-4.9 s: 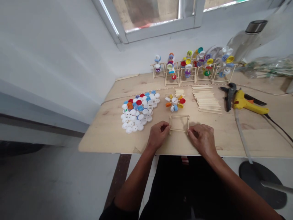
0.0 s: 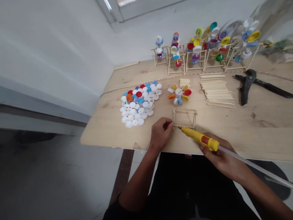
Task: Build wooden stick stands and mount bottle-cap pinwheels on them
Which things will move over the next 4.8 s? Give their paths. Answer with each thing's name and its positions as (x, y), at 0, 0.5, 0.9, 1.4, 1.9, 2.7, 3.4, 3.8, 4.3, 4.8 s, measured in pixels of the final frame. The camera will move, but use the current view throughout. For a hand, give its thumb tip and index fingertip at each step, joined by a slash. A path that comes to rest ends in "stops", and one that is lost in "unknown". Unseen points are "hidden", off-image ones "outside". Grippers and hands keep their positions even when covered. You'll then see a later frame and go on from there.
yellow hot glue gun: (201, 138) (196, 138) (196, 138) (198, 139) (201, 138) (204, 136) (209, 140) (202, 139) (197, 137) (196, 138)
right hand: (201, 146)/(200, 146) (200, 145)/(196, 144) (200, 145)/(198, 146) (201, 147)/(199, 147) (203, 146)/(200, 147) (204, 143)/(201, 143) (208, 147)/(206, 146) (202, 146)/(202, 148) (198, 143)/(198, 144) (196, 143)/(197, 142)

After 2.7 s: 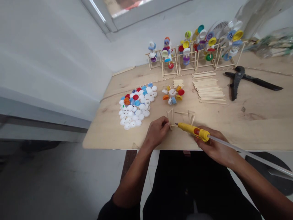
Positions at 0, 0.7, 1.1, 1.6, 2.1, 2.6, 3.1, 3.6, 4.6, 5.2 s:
right hand: (196, 138)/(194, 138) (200, 141)/(198, 141) (195, 141)/(195, 143) (191, 139)/(192, 139) (189, 139)/(191, 138) stops

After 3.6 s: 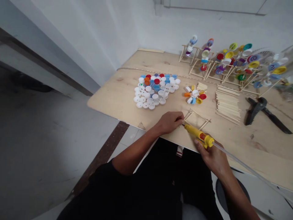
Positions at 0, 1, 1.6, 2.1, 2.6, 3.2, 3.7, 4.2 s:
yellow hot glue gun: (200, 135) (200, 135) (200, 136) (207, 136) (203, 132) (200, 130) stops
left hand: (183, 122)/(183, 124) (183, 122)/(182, 124) (183, 122)/(182, 125) (181, 123)/(181, 126) (178, 125)/(177, 128) stops
right hand: (197, 141)/(197, 140) (197, 141)/(197, 141) (197, 141)/(198, 140) (202, 140)/(202, 141) (201, 137)/(201, 136) (197, 135)/(199, 136) stops

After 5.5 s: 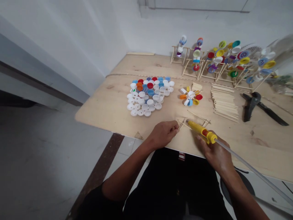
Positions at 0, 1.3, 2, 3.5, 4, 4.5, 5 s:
wooden stick stand: (195, 122) (195, 122) (195, 125) (194, 125) (194, 125) (196, 126) (196, 130)
yellow hot glue gun: (203, 131) (204, 134) (266, 147) (255, 138) (263, 145) stops
right hand: (200, 137)/(202, 138) (201, 140)/(203, 139) (247, 149)/(250, 141) (258, 145)/(254, 133) (232, 145)/(227, 139) (206, 132)/(206, 137) (206, 139)/(208, 145)

